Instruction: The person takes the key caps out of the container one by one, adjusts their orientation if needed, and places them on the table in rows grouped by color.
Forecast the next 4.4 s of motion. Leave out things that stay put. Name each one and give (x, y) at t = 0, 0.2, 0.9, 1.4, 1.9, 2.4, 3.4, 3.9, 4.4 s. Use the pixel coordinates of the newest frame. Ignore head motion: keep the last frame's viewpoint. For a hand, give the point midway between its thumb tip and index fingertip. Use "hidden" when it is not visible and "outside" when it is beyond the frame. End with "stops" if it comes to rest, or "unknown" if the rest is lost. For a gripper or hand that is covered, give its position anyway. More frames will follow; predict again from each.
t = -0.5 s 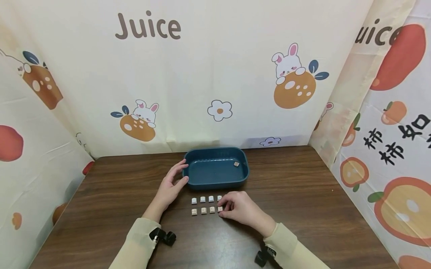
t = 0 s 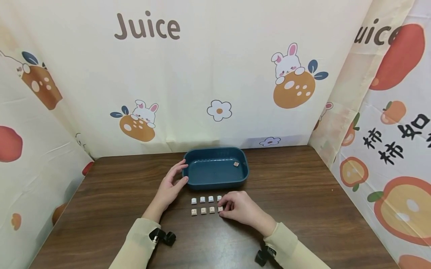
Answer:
beige key cap: (236, 164) (236, 164) hidden hidden hidden hidden (214, 167) stops
right hand: (219, 212) (220, 208) (222, 174) (220, 163) (221, 163) (219, 165) (212, 167) stops

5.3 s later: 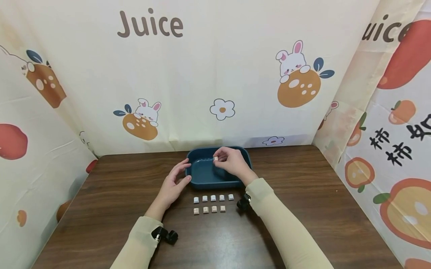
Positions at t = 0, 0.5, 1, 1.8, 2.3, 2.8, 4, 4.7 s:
beige key cap: (215, 159) (215, 159) (215, 158) (223, 176) (231, 198) (233, 203) (233, 207) (232, 207)
right hand: (214, 161) (214, 159) (213, 158) (222, 179) (230, 201) (232, 206) (231, 210) (231, 210)

